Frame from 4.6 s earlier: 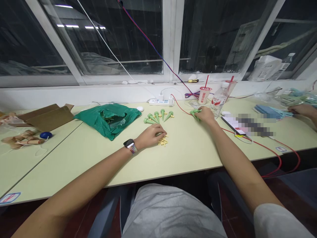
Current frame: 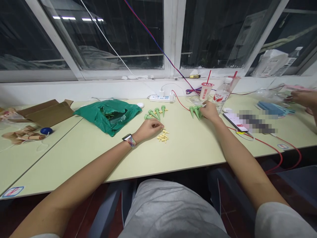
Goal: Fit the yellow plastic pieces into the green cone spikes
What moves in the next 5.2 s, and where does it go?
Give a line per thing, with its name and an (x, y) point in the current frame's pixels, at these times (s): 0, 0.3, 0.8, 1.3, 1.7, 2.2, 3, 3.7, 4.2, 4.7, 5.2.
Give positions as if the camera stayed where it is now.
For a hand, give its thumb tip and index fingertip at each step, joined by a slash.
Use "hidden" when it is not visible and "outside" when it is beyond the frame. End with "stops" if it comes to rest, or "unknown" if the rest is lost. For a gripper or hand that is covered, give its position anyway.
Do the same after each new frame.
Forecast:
green cone spike: (163, 110) (163, 110) (163, 110) (166, 108) (165, 119) (166, 117) (205, 111) stops
green cone spike: (158, 113) (158, 113) (158, 113) (158, 113) (158, 113) (158, 113) (158, 113) (158, 113) (158, 113) (156, 111) (166, 114)
left hand: (164, 126)/(164, 128) (164, 128)/(165, 130) (163, 127)/(164, 129) (161, 121)/(161, 118) (162, 118)/(161, 117) (164, 117)/(160, 116) (167, 129)/(165, 130) (168, 136)/(172, 132) (167, 132)/(170, 130) (164, 128)/(165, 129) (162, 123)/(161, 124)
right hand: (201, 109)/(202, 104) (192, 109)/(189, 105) (162, 107)/(163, 105) (165, 108)/(165, 104) (161, 118)/(160, 114) (163, 116)/(161, 112) (203, 108)/(204, 109) (202, 109)/(206, 106) (184, 110)/(185, 107) (159, 112)/(160, 112) (164, 111)/(165, 114)

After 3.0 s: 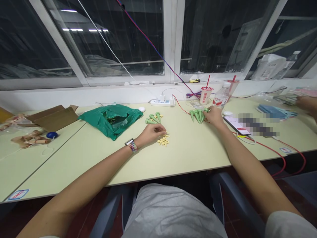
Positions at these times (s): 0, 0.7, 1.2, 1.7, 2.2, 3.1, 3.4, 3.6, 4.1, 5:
green cone spike: (158, 117) (158, 117) (158, 117) (157, 115) (166, 118) (165, 126) (164, 124) (164, 125) (197, 109) (200, 114)
left hand: (167, 133)/(166, 134) (168, 140)/(173, 135) (167, 136)/(171, 134) (165, 132)/(166, 133) (162, 127)/(162, 128) (161, 124)/(159, 130) (159, 118)/(157, 127) (162, 123)/(156, 129) (159, 125)/(158, 131) (162, 130)/(163, 133)
right hand: (204, 112)/(205, 112) (203, 113)/(206, 110) (185, 113)/(185, 111) (160, 116)/(161, 116) (165, 115)/(166, 118) (159, 120)/(161, 122) (161, 119)/(160, 116) (160, 119)/(161, 119) (195, 108)/(194, 106) (198, 114)/(199, 111)

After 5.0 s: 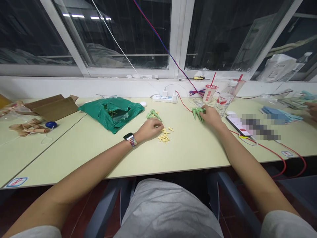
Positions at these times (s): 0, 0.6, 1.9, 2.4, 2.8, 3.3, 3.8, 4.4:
green cone spike: (156, 114) (156, 114) (168, 120) (169, 121) (167, 122) (195, 109) (208, 111) (208, 112)
left hand: (164, 126)/(163, 129) (164, 126)/(164, 130) (165, 122)/(165, 121) (166, 125)/(165, 124) (163, 118)/(161, 122) (163, 122)/(164, 124) (165, 125)/(166, 128) (166, 126)/(166, 129)
right hand: (200, 112)/(202, 109) (189, 111)/(189, 107) (165, 117)/(166, 116) (166, 119)/(169, 120) (163, 121)/(164, 117) (192, 110)/(193, 106) (205, 112)/(207, 108) (204, 113)/(206, 108)

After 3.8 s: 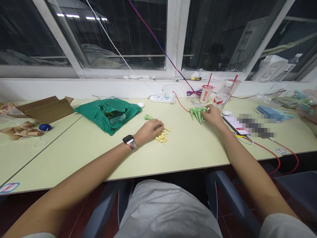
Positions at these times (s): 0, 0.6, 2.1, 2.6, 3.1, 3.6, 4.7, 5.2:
green cone spike: (149, 118) (149, 118) (149, 118) (150, 117) (165, 117) (165, 122) (204, 113) (203, 115)
left hand: (163, 126)/(164, 129) (163, 127)/(164, 129) (167, 133)/(170, 134) (163, 129)/(165, 130) (160, 120)/(160, 119) (160, 122)/(159, 125) (158, 121)/(156, 126) (160, 123)/(156, 128)
right hand: (202, 112)/(204, 108) (202, 113)/(203, 108) (177, 114)/(175, 110) (152, 120)/(150, 117) (163, 119)/(161, 112) (161, 122)/(162, 120) (201, 115)/(202, 109) (202, 119)/(203, 110)

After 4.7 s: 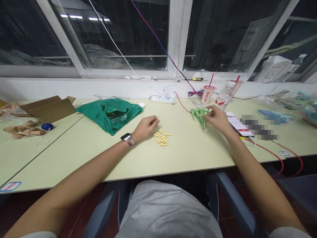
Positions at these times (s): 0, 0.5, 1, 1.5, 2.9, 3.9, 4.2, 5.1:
left hand: (159, 121)/(158, 126) (161, 123)/(157, 129) (161, 124)/(158, 129) (162, 124)/(158, 130) (162, 127)/(162, 131) (172, 144)/(178, 136) (170, 134)/(176, 131) (173, 127)/(173, 132)
right hand: (203, 116)/(203, 109) (203, 120)/(204, 111) (204, 120)/(206, 114) (203, 117)/(204, 111) (215, 125)/(213, 123) (205, 112)/(201, 109) (200, 116)/(200, 114) (199, 116)/(199, 116)

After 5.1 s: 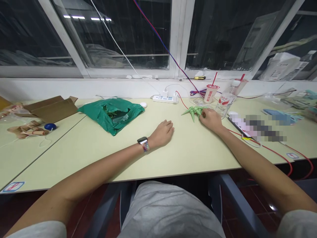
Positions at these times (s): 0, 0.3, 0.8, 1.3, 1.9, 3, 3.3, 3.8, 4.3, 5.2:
yellow plastic piece: hidden hidden hidden hidden hidden (159, 137) (159, 134) (164, 126) (165, 127) (168, 127)
left hand: (175, 127)/(175, 131) (174, 123)/(176, 125) (158, 112)/(163, 117) (148, 108)/(154, 114) (123, 97)/(136, 103) (158, 139)/(161, 135) (159, 136)/(160, 134) (165, 127)/(166, 126) (167, 127)/(166, 127) (166, 129)/(168, 129)
right hand: (201, 115)/(202, 115) (196, 116)/(196, 115) (172, 126)/(171, 122) (163, 136)/(158, 136) (166, 134)/(161, 133) (166, 138)/(163, 139) (165, 139)/(162, 138) (169, 128)/(165, 127) (170, 128)/(167, 128) (170, 128)/(170, 129)

